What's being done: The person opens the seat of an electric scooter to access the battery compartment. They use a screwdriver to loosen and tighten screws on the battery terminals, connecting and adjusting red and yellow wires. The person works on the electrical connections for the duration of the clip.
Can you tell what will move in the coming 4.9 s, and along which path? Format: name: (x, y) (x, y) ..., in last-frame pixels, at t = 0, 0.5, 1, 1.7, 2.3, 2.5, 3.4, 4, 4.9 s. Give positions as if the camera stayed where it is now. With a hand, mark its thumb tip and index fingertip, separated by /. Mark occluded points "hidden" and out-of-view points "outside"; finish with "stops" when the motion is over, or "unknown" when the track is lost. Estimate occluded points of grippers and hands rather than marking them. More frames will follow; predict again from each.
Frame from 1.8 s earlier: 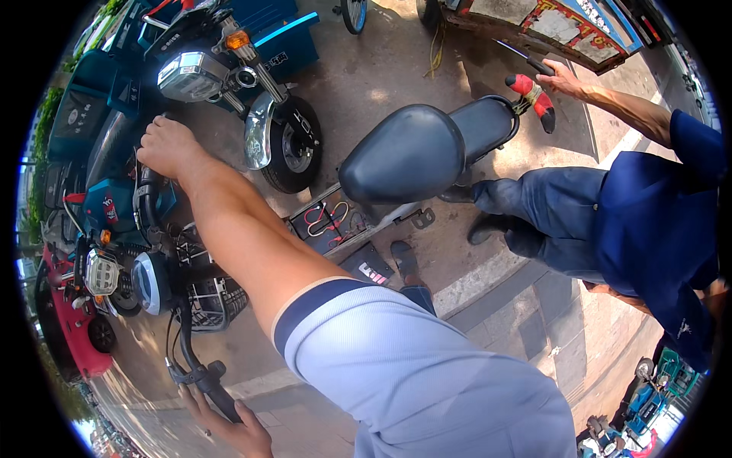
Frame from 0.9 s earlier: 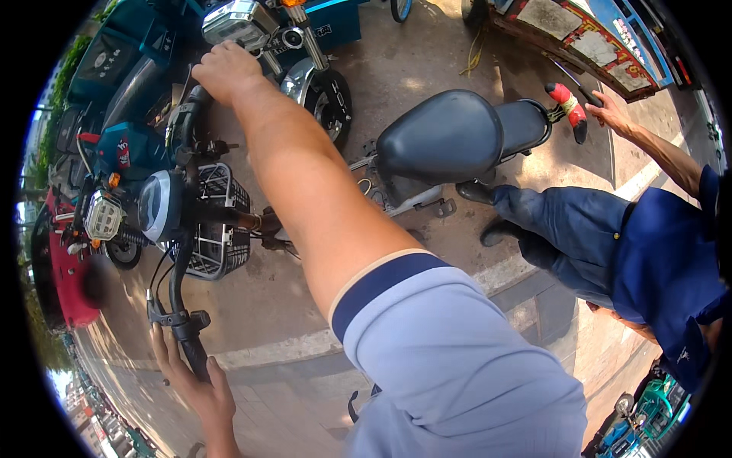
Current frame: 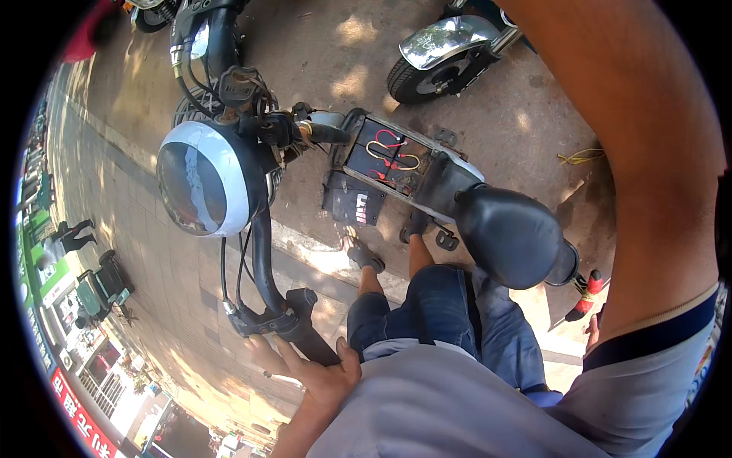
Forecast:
black electric scooter: (383, 160) (375, 165) (381, 167) (402, 171) (408, 186) (408, 187) (382, 159) (383, 174) (390, 161)
left hand: (335, 341)/(270, 335) (356, 339)/(292, 337) (369, 331)/(312, 328) (379, 338)/(348, 328) (379, 343)/(342, 335) (374, 343)/(348, 338) (242, 335)/(200, 309) (227, 333)/(195, 307) (328, 297)/(339, 284)
right hand: outside outside outside outside outside outside outside (525, 272)/(546, 261) (424, 291)/(429, 285)

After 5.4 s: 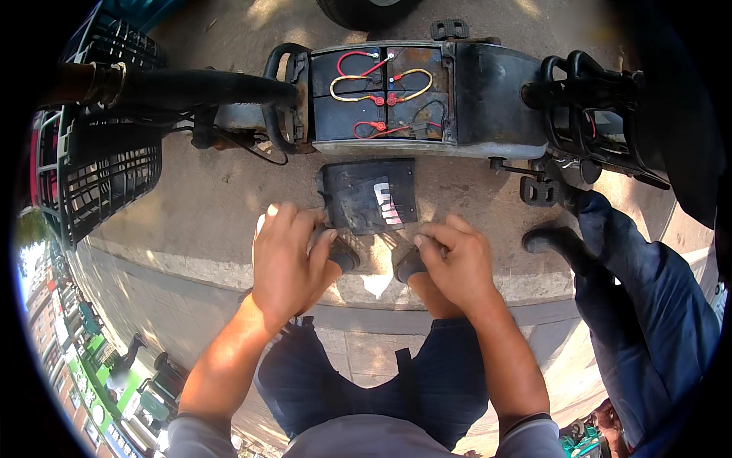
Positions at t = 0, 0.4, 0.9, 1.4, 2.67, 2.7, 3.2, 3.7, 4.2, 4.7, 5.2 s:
left hand: (325, 235)/(319, 219) (347, 148)/(344, 139) (364, 129)/(365, 121) (364, 125)/(363, 121) (363, 123)/(362, 121) (363, 123)/(362, 121) (363, 123)/(363, 122) (361, 116)/(359, 110) (335, 60)/(329, 55) (335, 52)/(326, 51) (347, 75)/(343, 74)
right hand: (423, 240)/(422, 233) (407, 168)/(410, 162) (395, 128)/(399, 124) (411, 70)/(409, 68) (407, 71)/(408, 70) (407, 71)/(407, 70) (411, 71)/(412, 68) stops

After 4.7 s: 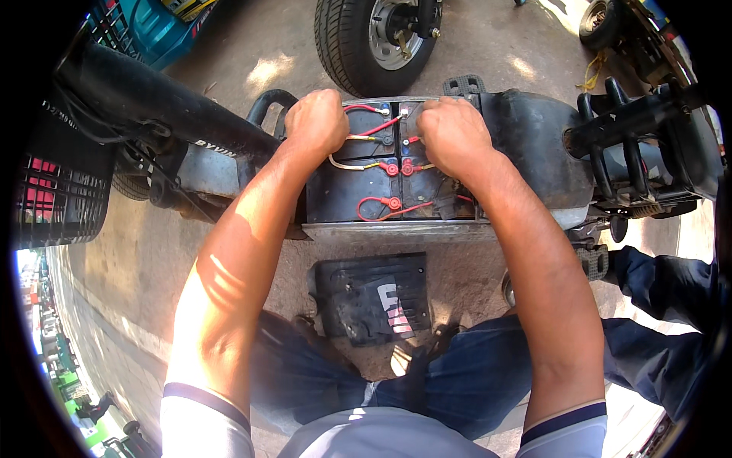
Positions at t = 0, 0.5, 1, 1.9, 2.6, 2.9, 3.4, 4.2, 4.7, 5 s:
left hand: (340, 114)/(330, 113) (355, 140)/(349, 139) (358, 164)/(360, 154) (355, 159)/(353, 156) (360, 179)/(355, 174) (364, 200)/(360, 194) (368, 199)/(362, 198) (372, 197)/(365, 197) (375, 198)/(367, 196) (387, 202)/(382, 199)
right hand: (432, 133)/(431, 133) (434, 130)/(432, 130) (435, 130)/(434, 130) (433, 130)/(434, 128) (431, 129)/(431, 128) (433, 127)/(433, 127) (430, 166)/(432, 163) (417, 202)/(420, 197) (425, 191)/(428, 181) (429, 189)/(433, 181)

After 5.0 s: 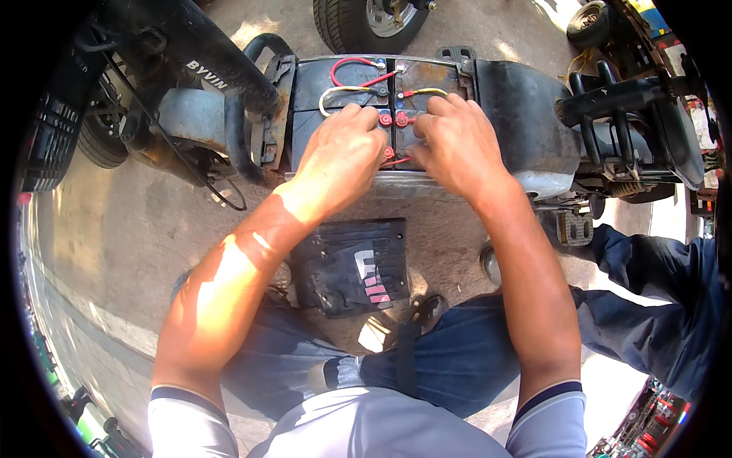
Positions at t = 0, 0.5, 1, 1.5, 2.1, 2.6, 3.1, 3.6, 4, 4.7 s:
black battery wire with terminal cap: hidden (452, 129) (435, 139) (437, 137) (446, 131) (446, 129) (451, 127) (453, 126) (449, 127) (405, 155)
left hand: (376, 155)/(371, 151) (379, 154)/(375, 153) (394, 160)/(394, 151) (417, 157)/(414, 150) (428, 153)/(421, 148) (421, 179)/(431, 168) (417, 175)/(429, 165) (415, 178)/(430, 168) (423, 199)/(431, 186) (368, 156)/(367, 147)
right hand: (420, 144)/(424, 137) (475, 113)/(474, 109) (456, 163)/(450, 157) (452, 168)/(452, 157) (461, 174)/(463, 160) (456, 196)/(461, 174) (418, 255)/(424, 234) (452, 210)/(458, 186) (454, 209)/(454, 173) (423, 156)/(421, 152)

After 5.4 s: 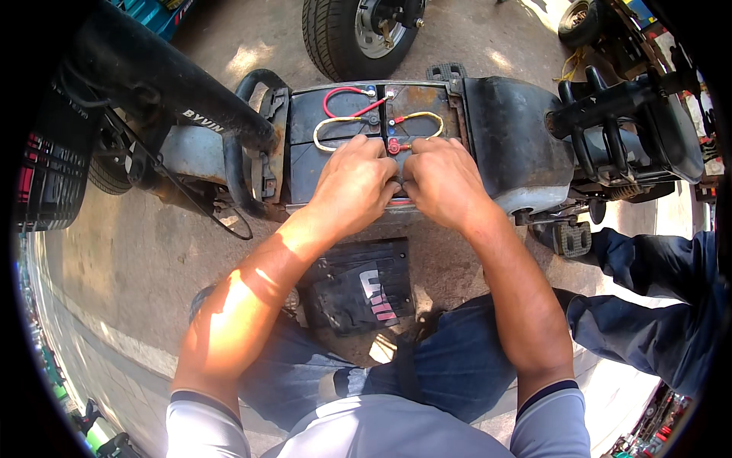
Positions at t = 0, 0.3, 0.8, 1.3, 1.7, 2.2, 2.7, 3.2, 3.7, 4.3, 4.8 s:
black battery wire with terminal cap: (400, 179) (401, 178) (398, 176) (397, 178) (415, 165) (438, 150) (440, 151) (433, 154) hidden hidden hidden
left hand: (390, 186)/(387, 177) (389, 176)/(385, 174) (386, 176)/(384, 175) (386, 177)/(382, 174) (383, 176)/(380, 177) (358, 150)/(356, 145) (390, 179)/(387, 175) (386, 176)/(386, 173) (384, 176)/(385, 176) (390, 172)/(398, 155) (386, 169)/(401, 151)
right hand: (415, 182)/(415, 179) (415, 178)/(415, 179) (414, 183)/(412, 182) (411, 180)/(411, 180) (402, 182)/(404, 181) (394, 276)/(398, 268) (420, 253)/(426, 249) (439, 189)/(444, 186) (441, 185)/(441, 179) (445, 185)/(444, 177) (462, 156)/(458, 138)

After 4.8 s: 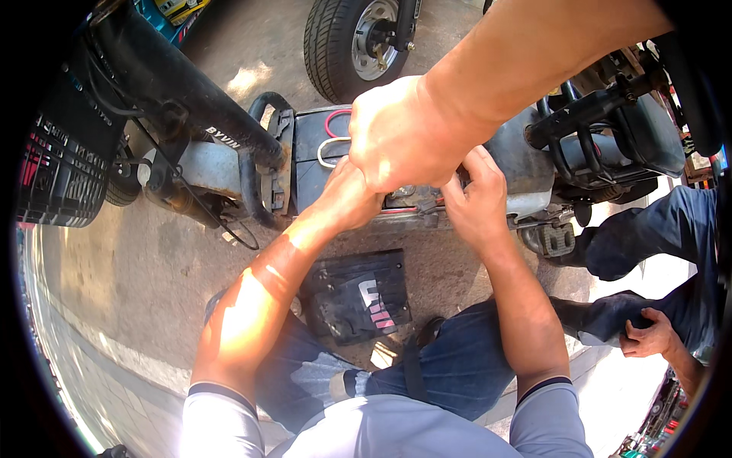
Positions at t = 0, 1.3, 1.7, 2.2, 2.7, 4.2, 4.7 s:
black-handled screwdriver: hidden (430, 168) (418, 162) (396, 176) (422, 146) (408, 165) (422, 159)
left hand: (382, 183)/(395, 167) (387, 187)/(385, 187) stops
right hand: (449, 169)/(445, 154) (470, 132)/(440, 138) (452, 125)/(412, 141) (416, 109)/(407, 149) (412, 156)/(433, 136) (408, 152)/(402, 122) (417, 143)/(407, 108)

